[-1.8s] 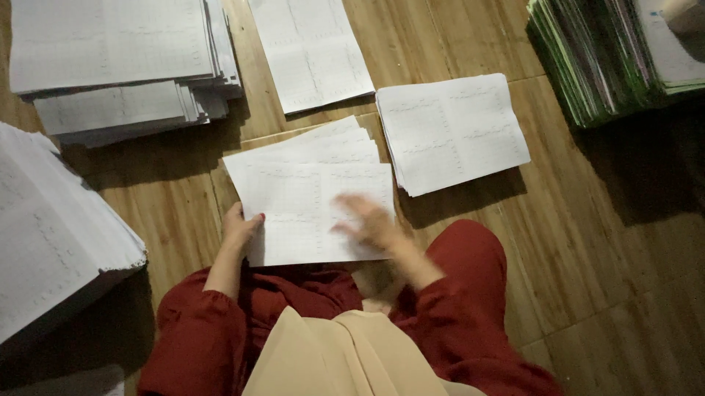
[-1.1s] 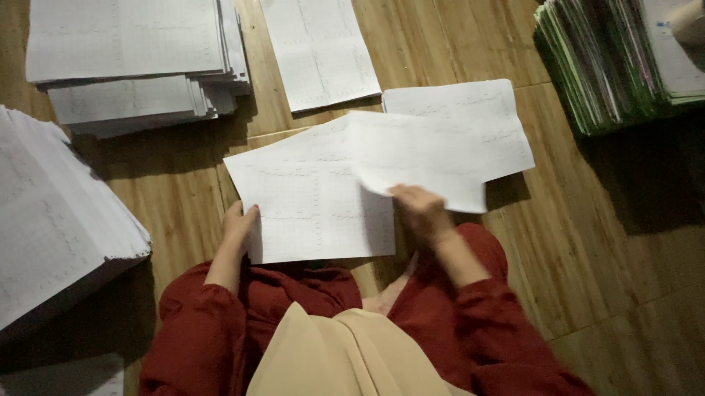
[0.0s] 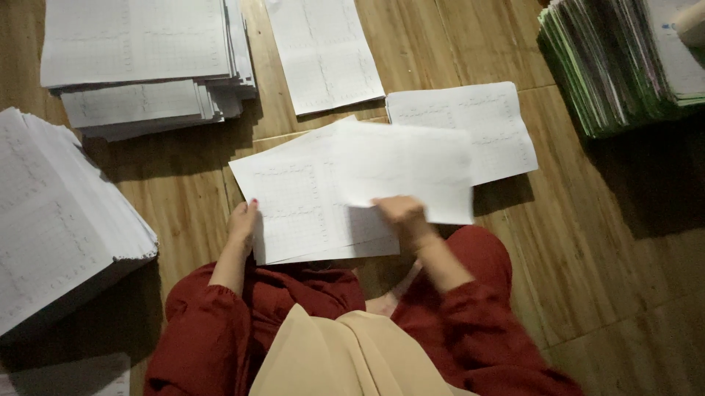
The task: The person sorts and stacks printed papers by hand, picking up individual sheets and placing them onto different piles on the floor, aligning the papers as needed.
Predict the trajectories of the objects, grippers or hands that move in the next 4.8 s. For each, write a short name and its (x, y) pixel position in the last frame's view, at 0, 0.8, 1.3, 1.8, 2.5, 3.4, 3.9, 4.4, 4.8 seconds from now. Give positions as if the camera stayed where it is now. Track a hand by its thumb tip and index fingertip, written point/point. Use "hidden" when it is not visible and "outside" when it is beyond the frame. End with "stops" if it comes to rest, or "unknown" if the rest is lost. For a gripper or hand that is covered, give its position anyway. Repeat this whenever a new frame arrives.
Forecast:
printed white sheet: (403, 173) (315, 209) hidden hidden hidden hidden hidden hidden hidden
printed white sheet: (467, 128) (460, 144) (362, 192) (320, 216) hidden hidden hidden hidden hidden
printed white sheet: hidden hidden (461, 136) (460, 141) (329, 194) (314, 203) hidden hidden hidden
printed white sheet: hidden hidden hidden hidden (463, 134) (446, 157) (320, 214) (319, 215) hidden
printed white sheet: hidden hidden hidden hidden hidden hidden (464, 136) (460, 143) (346, 187)
left hand: (257, 202)/(255, 206) (266, 219)/(252, 211) (244, 187)/(248, 208) (264, 217)/(249, 209) (255, 192)/(249, 202) (258, 215)/(246, 209) (268, 216)/(252, 209) (262, 215)/(248, 208) (237, 184)/(246, 201)
right hand: (382, 205)/(378, 207) (451, 190)/(449, 184) (333, 223)/(330, 223) (458, 207)/(452, 171) (317, 237)/(318, 237) (430, 195)/(427, 195) (339, 229)/(339, 213) (454, 196)/(450, 193) (320, 232)/(317, 232)

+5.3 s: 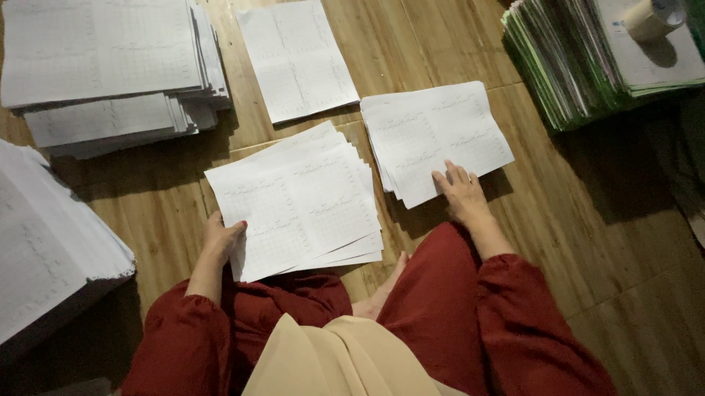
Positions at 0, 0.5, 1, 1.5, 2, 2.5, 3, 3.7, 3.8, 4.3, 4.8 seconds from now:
bundle of printed white sheets: (296, 206) (300, 205) (298, 205) (295, 211) (295, 208) (291, 211) (299, 204) (302, 174) (299, 168) (307, 186) (296, 183)
printed white sheet: (437, 141) (441, 146) (441, 140) (320, 201) (307, 217) hidden hidden hidden hidden hidden hidden
printed white sheet: hidden hidden hidden (437, 143) (435, 144) (357, 181) hidden hidden hidden hidden hidden
left hand: (248, 224)/(233, 218) (246, 223)/(230, 216) (244, 223)/(229, 217) (228, 205)/(225, 212) (239, 226)/(224, 218) (202, 196)/(222, 201) (240, 221)/(237, 211) (226, 189)/(216, 177) (219, 186)/(214, 178) (227, 203)/(211, 181) (226, 201)/(214, 177)
right hand: (448, 209)/(434, 174) (450, 199)/(440, 179) (455, 184)/(449, 184) (310, 240)/(308, 237) (447, 191)/(439, 179) (342, 210)/(339, 212) (366, 198)/(396, 174) (360, 166)/(369, 178) (373, 188)/(374, 183) (373, 182)/(372, 178) (367, 193)/(363, 175)

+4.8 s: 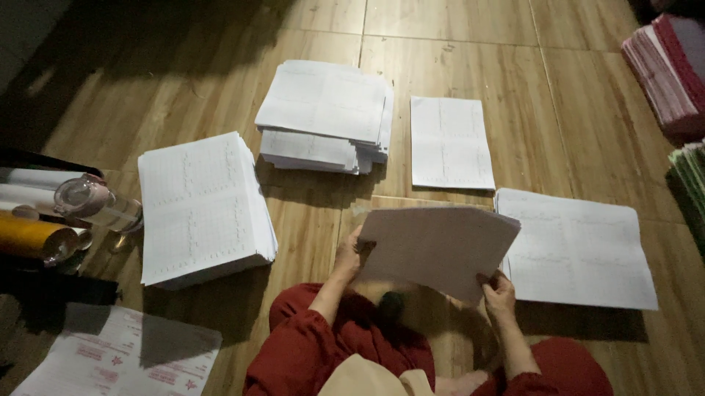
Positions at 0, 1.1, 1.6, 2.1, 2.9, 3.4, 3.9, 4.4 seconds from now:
bundle of printed white sheets: (434, 247) (318, 116) (320, 127) stops
fanned bundle of printed white sheets: hidden (582, 248) (582, 248) (582, 248) (572, 256) (417, 258) (408, 264) (412, 275)
printed white sheet: hidden hidden hidden hidden hidden (575, 248) (502, 248) (410, 281)
left hand: (372, 245)/(370, 224) (314, 159)/(307, 162) (383, 257)/(377, 254) (418, 312)/(414, 312) (452, 270)/(455, 283) (377, 269)/(364, 263) (368, 263)/(362, 263) (367, 279)/(357, 273)
right hand: (487, 286)/(487, 268) (559, 306)/(565, 295) (412, 316)/(404, 305) (435, 339)/(428, 320) (553, 293)/(551, 296) (548, 306)/(556, 270) (492, 285)/(491, 285) (489, 296)/(506, 262)

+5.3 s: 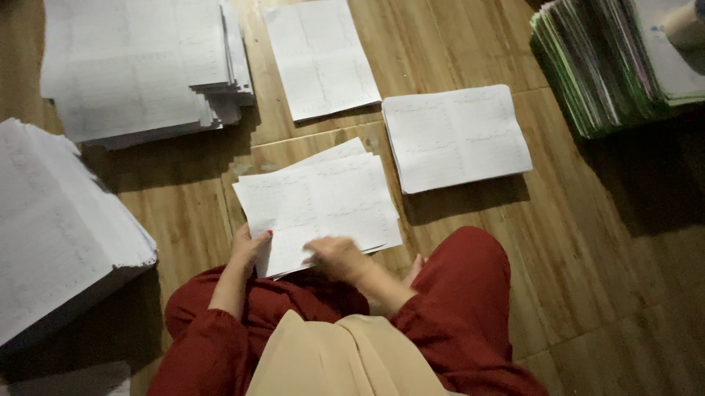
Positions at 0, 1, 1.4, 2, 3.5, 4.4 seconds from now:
printed white sheet: (456, 137) (327, 203) (321, 221) hidden hidden hidden
printed white sheet: hidden (458, 138) (457, 146) (375, 198) hidden hidden
printed white sheet: hidden hidden hidden hidden (452, 148) (313, 219)
left hand: (272, 234)/(262, 227) (254, 211)/(258, 215) (271, 233)/(262, 226) (273, 226)/(278, 221) (264, 234)/(253, 228) (261, 242)/(251, 231)
right hand: (310, 252)/(313, 241) (324, 244)/(323, 244) (442, 212)/(446, 169) (354, 235)/(348, 232) (438, 188)/(439, 186) (462, 195)/(461, 173)

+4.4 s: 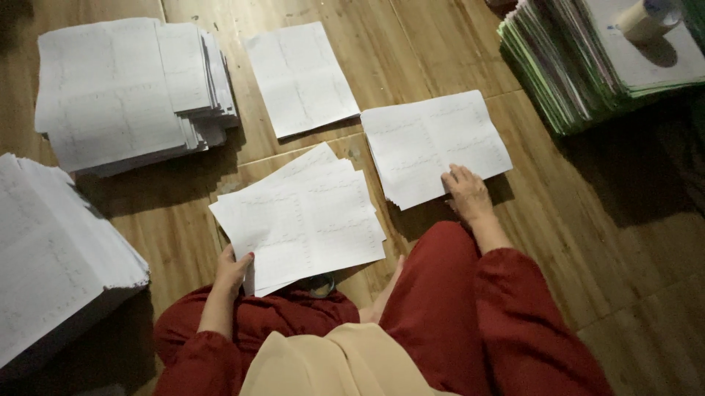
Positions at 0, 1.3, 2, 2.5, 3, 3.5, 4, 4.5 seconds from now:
printed white sheet: (436, 146) (325, 226) hidden hidden hidden hidden hidden hidden
printed white sheet: hidden (442, 142) (315, 235) (309, 227) (310, 225) (311, 223) hidden hidden
printed white sheet: hidden hidden (437, 145) (440, 146) (440, 144) (421, 159) (295, 220) (303, 220)
left hand: (253, 256)/(244, 246) (261, 253)/(251, 245) (245, 237)/(247, 241) (252, 251)/(241, 245) stops
right hand: (449, 196)/(445, 174) (451, 181)/(448, 177) (311, 269)/(311, 262) (435, 200)/(426, 181) (438, 193)/(429, 184) (408, 192)/(408, 193) (311, 256)/(312, 243) (438, 200)/(434, 182)

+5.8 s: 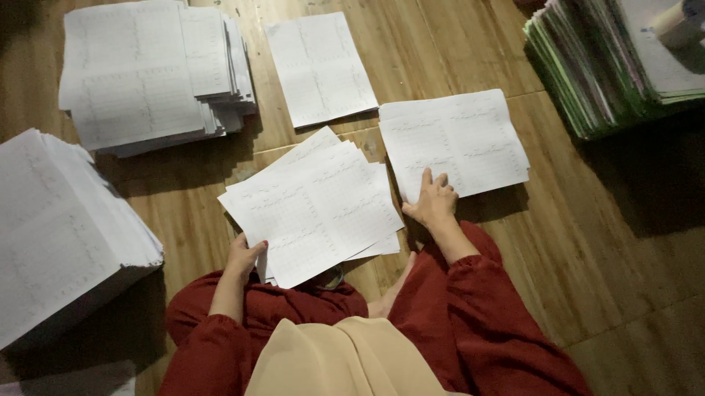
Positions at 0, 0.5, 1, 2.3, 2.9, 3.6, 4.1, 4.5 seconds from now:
printed white sheet: (453, 146) (417, 168) (316, 217) hidden hidden hidden hidden hidden
printed white sheet: hidden hidden (448, 156) (454, 147) (377, 190) (320, 228) stops
left hand: (267, 245)/(258, 238) (258, 234)/(256, 235) (268, 244)/(259, 237) (270, 245)/(260, 238) (241, 222)/(252, 231) (273, 248)/(263, 240) stops
right hand: (402, 205)/(431, 172) (396, 203)/(383, 194) (332, 247)/(332, 216) (427, 212)/(424, 174) (349, 224)/(349, 228) (442, 205)/(440, 178) (451, 193)/(443, 187) (446, 199)/(443, 186)

